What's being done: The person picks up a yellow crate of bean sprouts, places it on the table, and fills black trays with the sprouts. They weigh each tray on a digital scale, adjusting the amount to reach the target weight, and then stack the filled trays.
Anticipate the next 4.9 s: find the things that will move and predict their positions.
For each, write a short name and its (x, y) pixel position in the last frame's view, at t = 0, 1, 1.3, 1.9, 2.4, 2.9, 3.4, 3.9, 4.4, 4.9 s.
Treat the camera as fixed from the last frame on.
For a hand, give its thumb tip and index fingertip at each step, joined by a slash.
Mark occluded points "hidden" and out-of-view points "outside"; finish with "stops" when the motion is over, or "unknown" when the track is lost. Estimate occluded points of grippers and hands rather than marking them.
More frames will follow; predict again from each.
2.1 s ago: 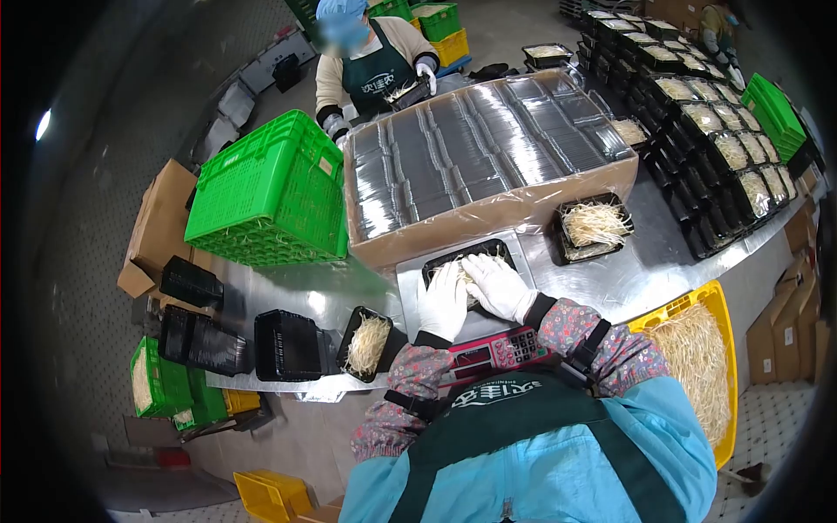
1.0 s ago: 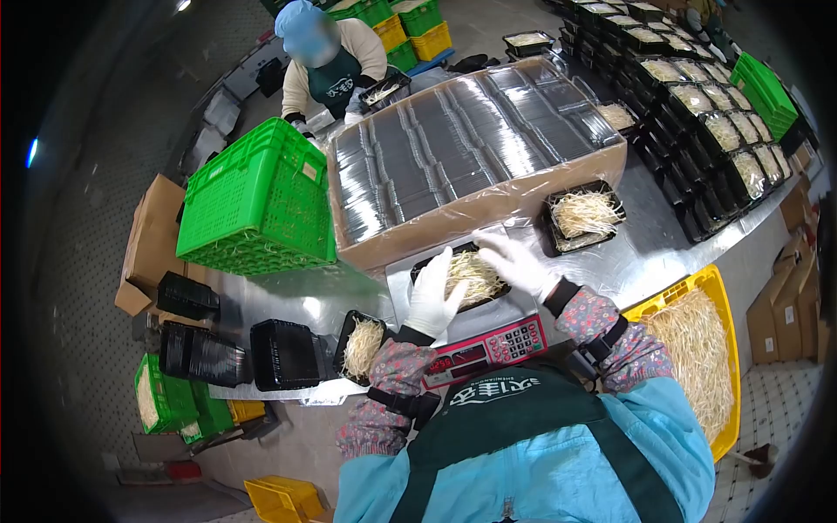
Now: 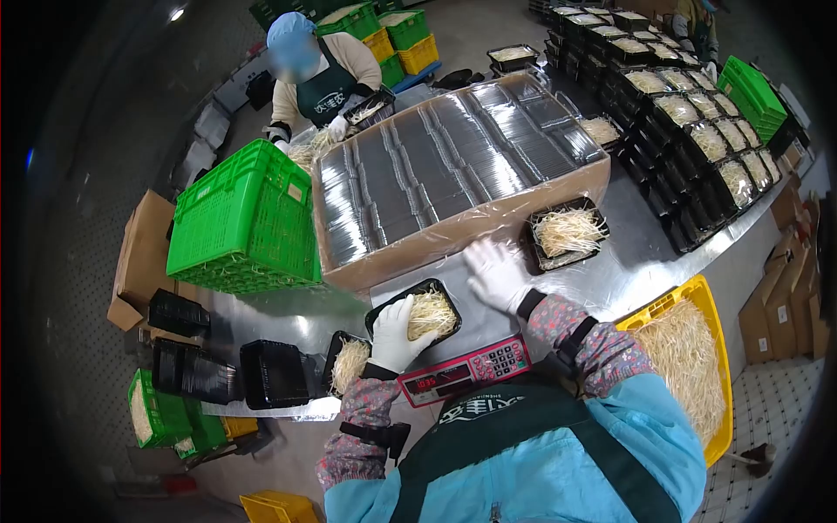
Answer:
black tray of bean sprouts: (415, 316) (439, 305) (435, 308) (435, 308) (441, 307) stops
clear plastic lid: hidden hidden hidden (420, 315) (436, 306) (418, 286) (450, 302) (410, 264) (345, 296) (422, 279)
pinch of bean sprouts: hidden hidden hidden hidden hidden hidden (580, 235) (482, 237) hidden hidden
left hand: (434, 334)/(410, 297) (435, 315)/(411, 285) (362, 337)/(348, 320) (396, 329)/(394, 315) (394, 306)/(391, 301) (388, 302)/(398, 293) (417, 289)/(425, 278) (372, 308)/(382, 289) (337, 330)/(350, 311) (388, 302)/(393, 288)
right hand: (472, 284)/(468, 255) (505, 192)/(503, 179) (513, 172)/(507, 166) (461, 294)/(449, 273) (455, 269)/(459, 263) (580, 249)/(581, 235) (579, 252)/(580, 244) (494, 247)/(494, 238) (450, 279)/(441, 262) (439, 325)/(425, 294)

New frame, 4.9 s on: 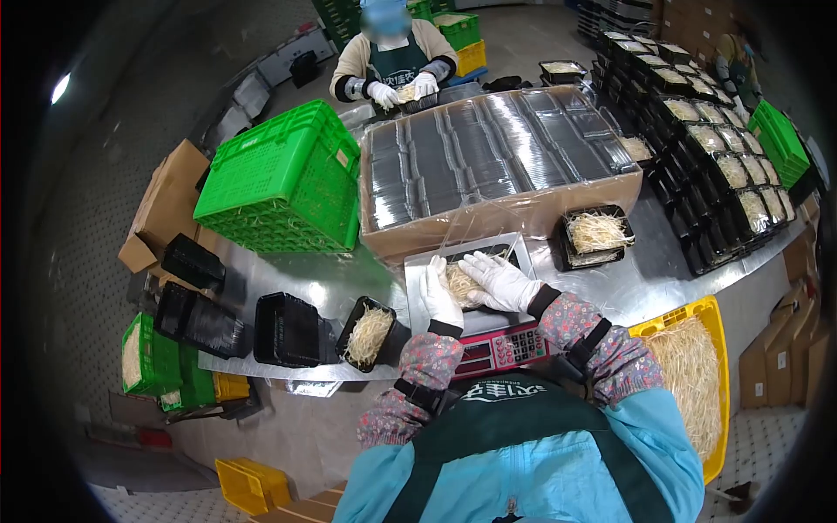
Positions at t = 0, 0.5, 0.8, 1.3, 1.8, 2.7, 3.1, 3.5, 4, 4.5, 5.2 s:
black tray of bean sprouts: (479, 278) (479, 278) (477, 281) (480, 283) (505, 258) (635, 136) stops
black tray of bean sprouts: (598, 231) (598, 231) (598, 231) (598, 231) (598, 231) (598, 231) (600, 232) (556, 245) (484, 264) (495, 271) (501, 272)
clear plastic lid: (464, 248) (471, 267) (477, 277) (479, 281) (504, 256) (635, 134) stops
left hand: (427, 267)/(432, 255) (427, 269)/(429, 261) (437, 262)/(434, 262) (437, 277)/(434, 278) (463, 282)/(453, 277) (550, 257)/(548, 249) (575, 246)/(568, 246) (519, 267)/(517, 262) (480, 288)/(468, 249) (483, 281)/(486, 249) (484, 283)/(484, 250)
right hand: (473, 295)/(464, 264) (510, 254)/(509, 224) (506, 252)/(513, 246) (509, 261)/(518, 262) (555, 262)/(558, 240) (641, 139)/(641, 148) (650, 184)/(648, 190) (629, 213)/(626, 210) (477, 277)/(489, 245) (600, 310)/(626, 278) (687, 382)/(705, 376)

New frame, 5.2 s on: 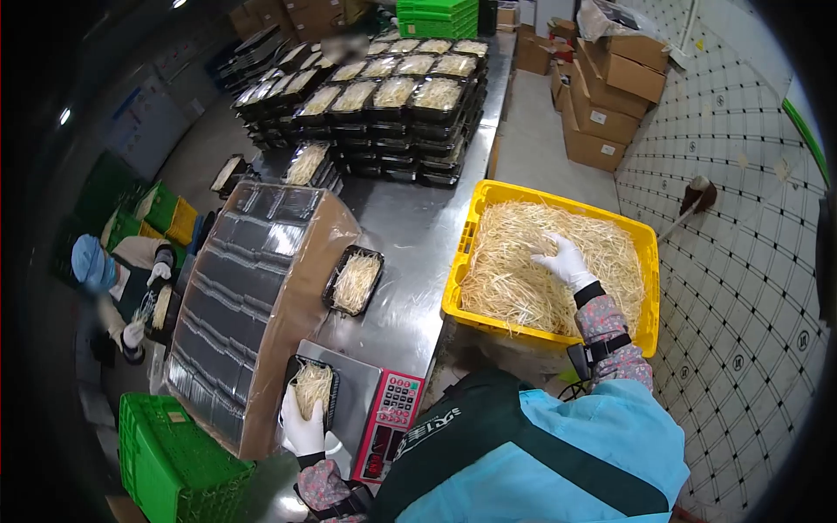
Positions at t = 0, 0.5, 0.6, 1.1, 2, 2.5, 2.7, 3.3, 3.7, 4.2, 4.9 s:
handful of bean sprouts: (544, 250) (290, 384) (292, 401) (308, 382) (301, 293) (302, 374) (302, 336) hidden hidden hidden hidden
left hand: (316, 405)/(289, 388) (269, 437)/(257, 424) (278, 428)/(259, 419) (305, 411)/(287, 403) (275, 456)/(259, 449) (308, 409)/(286, 402) (305, 410)/(282, 401) (290, 426)/(265, 422) (302, 410)/(281, 402) (291, 416)/(263, 412) (308, 391)/(279, 383)
right hand: (530, 260)/(539, 236) (303, 377)/(286, 370) (303, 400)/(287, 396) (316, 378)/(305, 376) (318, 294)/(299, 285) (298, 369)/(297, 367) (305, 322)/(297, 323) (304, 385)/(277, 369) (317, 405)/(288, 397) (325, 374)/(284, 345) (310, 335)/(312, 330)

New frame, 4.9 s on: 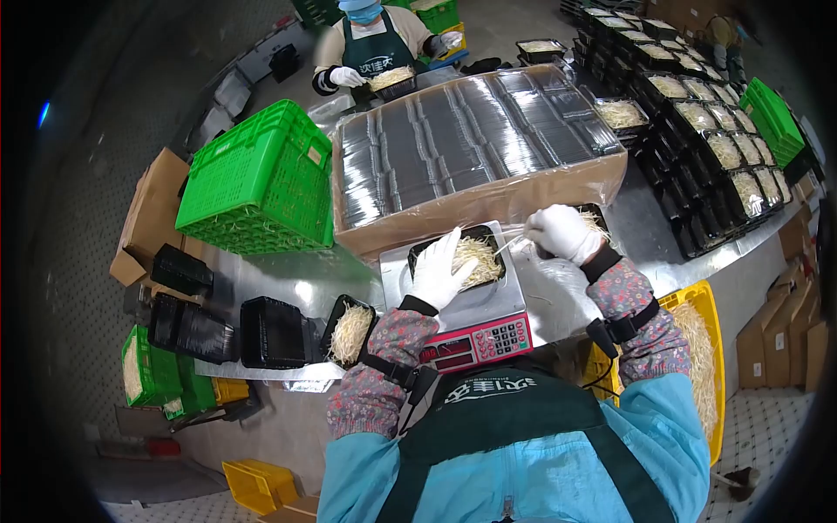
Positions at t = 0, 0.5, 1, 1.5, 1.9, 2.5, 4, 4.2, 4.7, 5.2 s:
black tray of bean sprouts: (459, 261) (459, 261) (458, 257) (459, 261) (459, 261) (459, 261) (460, 259) (460, 260) (478, 256) (629, 86)
clear plastic lid: hidden hidden hidden hidden hidden (527, 173) (460, 256) (460, 258) (479, 254) (629, 85)
left hand: (470, 264)/(455, 232) (460, 295)/(427, 246) (468, 268)/(456, 237) (435, 269)/(402, 233) (362, 300)/(357, 285) (439, 294)/(434, 289) (421, 248)/(417, 244) (422, 278)/(425, 274) (436, 274)/(435, 268) (454, 240)/(456, 229)
right hand: (529, 235)/(532, 232) (513, 280)/(519, 239) (448, 265)/(463, 232) (563, 159)/(559, 151) (565, 156)/(558, 146) (555, 141)/(548, 129) (483, 228)/(487, 231) (496, 261)/(506, 260) (517, 253)/(521, 232) (643, 98)/(646, 105)

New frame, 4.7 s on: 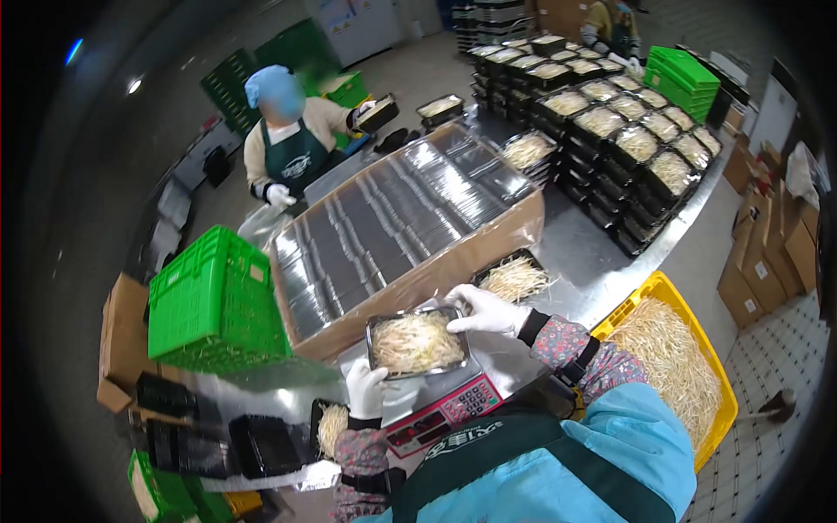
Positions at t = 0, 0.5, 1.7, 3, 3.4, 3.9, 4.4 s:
black tray of bean sprouts: (417, 343) (523, 125) stops
black tray of bean sprouts: (511, 280) (511, 280) (517, 275) (406, 362) (406, 350) stops
clear plastic lid: (417, 340) (523, 123) stops
left hand: (385, 368)/(383, 362) (389, 336)/(390, 324) (391, 357)/(364, 348) (358, 395)/(334, 376) (398, 374)/(377, 350) (415, 390)/(375, 350) (417, 357)/(412, 334)
right hand: (450, 331)/(450, 309) (539, 132)/(543, 136) (545, 263)/(544, 263) (437, 351)/(431, 316) (396, 384)/(384, 367) (416, 322)/(404, 305) (422, 361)/(421, 332)

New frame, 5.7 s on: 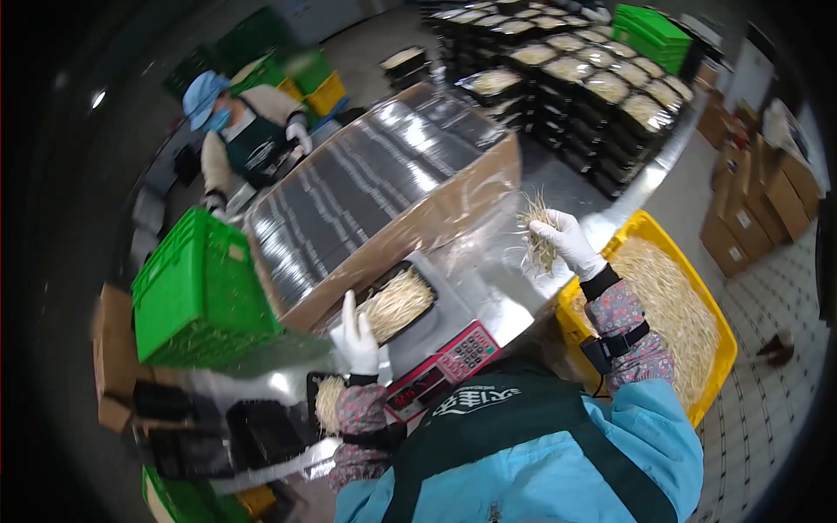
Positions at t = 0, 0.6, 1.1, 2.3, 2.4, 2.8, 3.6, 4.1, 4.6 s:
handful of bean sprouts: (539, 235) (397, 294) (424, 268) (384, 295) (391, 285) hidden hidden hidden hidden
left hand: (363, 314)/(348, 294) (384, 314)/(367, 293) (386, 309)/(374, 291) (371, 322)/(352, 301) (370, 321)/(357, 301) (357, 315)/(331, 297) (394, 308)/(380, 287) (352, 329)/(330, 306) (403, 295)/(398, 288)
right hand: (533, 227)/(528, 227) (397, 311)/(373, 282) (429, 267)/(432, 262) (391, 290)/(383, 284) (399, 288)/(381, 276) (411, 272)/(397, 251) (426, 263)/(427, 258) (398, 281)/(388, 276) (383, 307)/(387, 279)

